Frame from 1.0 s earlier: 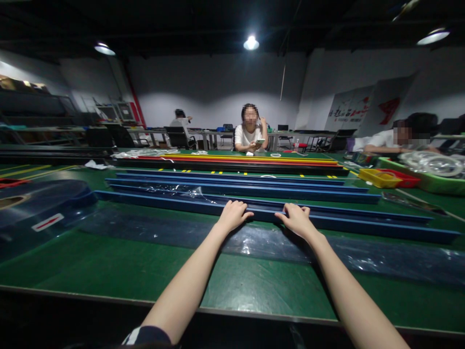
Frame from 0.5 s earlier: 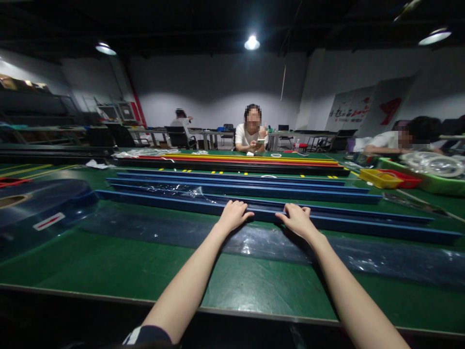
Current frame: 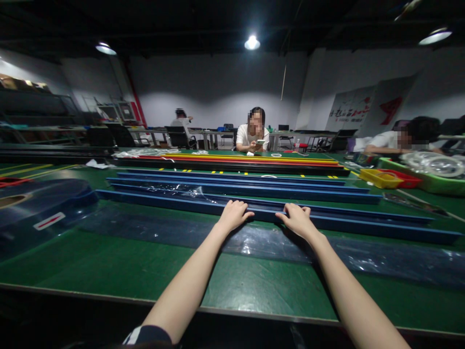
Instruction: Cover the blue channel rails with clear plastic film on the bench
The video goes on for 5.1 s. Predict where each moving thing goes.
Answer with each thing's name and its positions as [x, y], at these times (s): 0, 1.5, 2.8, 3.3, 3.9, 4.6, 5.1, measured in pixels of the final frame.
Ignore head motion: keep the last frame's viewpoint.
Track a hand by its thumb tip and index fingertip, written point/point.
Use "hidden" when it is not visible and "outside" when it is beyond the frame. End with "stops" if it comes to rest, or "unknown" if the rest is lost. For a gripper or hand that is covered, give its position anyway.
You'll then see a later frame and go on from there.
long blue channel rail: [262, 211] [262, 211] [270, 214] [270, 213] [271, 213] [274, 214] [279, 215]
right hand: [277, 212]/[285, 216] [260, 213]/[261, 212] [290, 216]/[287, 215] [290, 216]/[287, 215] [279, 215]/[285, 216] [265, 214]/[266, 214] [282, 215]/[281, 217]

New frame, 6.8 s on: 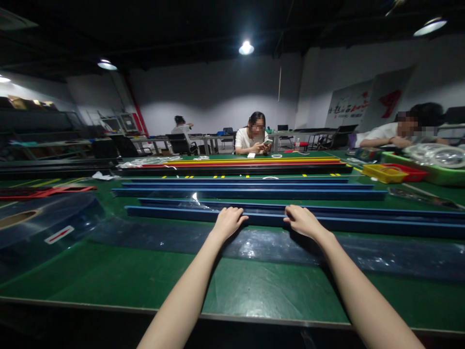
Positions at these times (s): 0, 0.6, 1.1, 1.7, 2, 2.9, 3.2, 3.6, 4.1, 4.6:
right hand: [287, 218]/[288, 219] [287, 218]/[288, 219] [286, 218]/[288, 219] [286, 218]/[288, 219] [286, 218]/[288, 219] [255, 214]/[258, 215] [256, 214]/[258, 215] [257, 214]/[258, 216] [262, 213]/[262, 216] [273, 214]/[273, 218]

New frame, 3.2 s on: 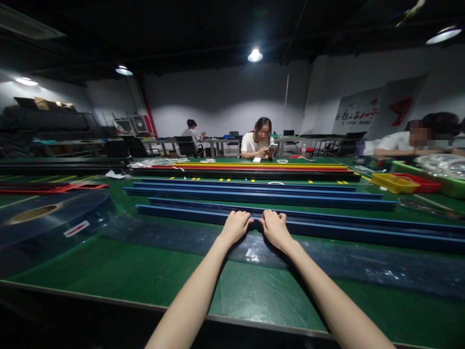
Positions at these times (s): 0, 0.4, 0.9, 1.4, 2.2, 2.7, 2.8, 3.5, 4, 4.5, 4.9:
right hand: [261, 219]/[263, 220] [262, 219]/[263, 221] [267, 218]/[267, 221] [278, 219]/[278, 223] [277, 220]/[278, 224] [276, 221]/[277, 225] [276, 221]/[277, 225] [276, 221]/[278, 226] [276, 221]/[278, 226] [268, 222]/[268, 221] [271, 221]/[268, 221]

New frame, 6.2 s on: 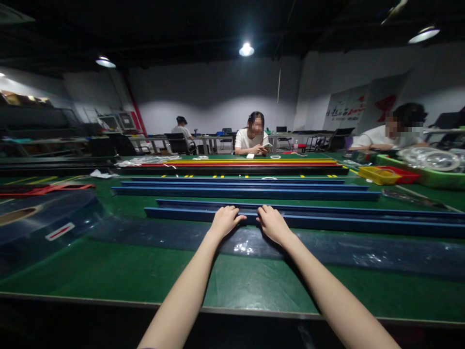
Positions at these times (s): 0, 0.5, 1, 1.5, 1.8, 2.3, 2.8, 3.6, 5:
long blue channel rail: [295, 218] [296, 218] [294, 216] [293, 217] [297, 221] [302, 219] stops
right hand: [259, 217]/[259, 216] [259, 218]/[259, 217] [260, 217]/[259, 216] [261, 217]/[260, 216] [269, 219]/[269, 219] [281, 219]/[281, 220] [282, 219]/[282, 220] [268, 218]/[268, 218] [277, 206]/[282, 209]

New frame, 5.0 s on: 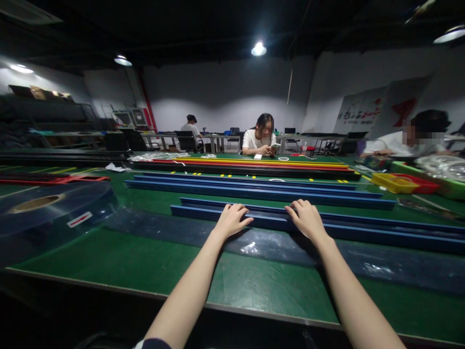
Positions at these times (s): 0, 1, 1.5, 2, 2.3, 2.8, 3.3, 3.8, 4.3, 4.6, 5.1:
long blue channel rail: [312, 223] [297, 222] [288, 219] [280, 218] [267, 211] [257, 204] [257, 199] [256, 199] stops
left hand: [252, 219]/[250, 214] [244, 209]/[241, 206] [237, 208]/[236, 204] [243, 219]/[239, 202] [229, 211]/[227, 196] [211, 203]/[211, 188] [212, 199]/[212, 184] [212, 200]/[213, 187] [213, 200]/[212, 187] [209, 201]/[211, 188] [227, 183]/[229, 177]
right hand: [286, 208]/[291, 211] [289, 209]/[292, 211] [297, 208]/[299, 214] [286, 208]/[288, 212] [281, 211]/[283, 203] [268, 207]/[270, 193] [265, 202]/[269, 191] [266, 201]/[269, 191] [267, 202]/[268, 191] [270, 200]/[270, 189] [262, 182]/[261, 175]

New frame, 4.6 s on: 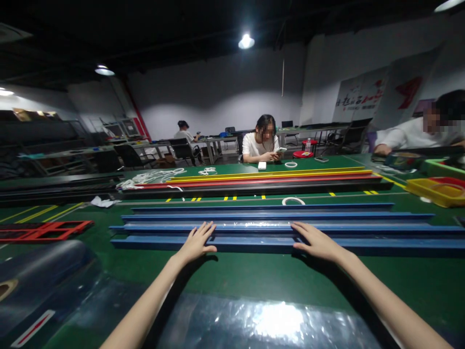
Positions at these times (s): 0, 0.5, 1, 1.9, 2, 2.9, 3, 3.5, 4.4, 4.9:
long blue channel rail: [254, 213] [254, 213] [256, 211] [257, 207] [257, 205] [289, 244] [303, 256] [318, 288] [302, 266] [291, 253]
left hand: [216, 247]/[216, 226] [235, 216]/[235, 206] [243, 214]/[241, 207] [243, 213]/[239, 201] [243, 213]/[239, 199] [292, 254]/[275, 223] [306, 267]/[285, 232] [344, 310]/[307, 263] [304, 276]/[284, 246] [283, 263]/[270, 238]
right hand: [294, 242]/[291, 222] [278, 213]/[275, 201] [266, 212]/[271, 206] [266, 210]/[275, 201] [267, 210]/[275, 199] [335, 250]/[340, 228] [350, 261]/[353, 237] [383, 293]/[382, 267] [341, 269]/[341, 248] [318, 260]/[325, 241]

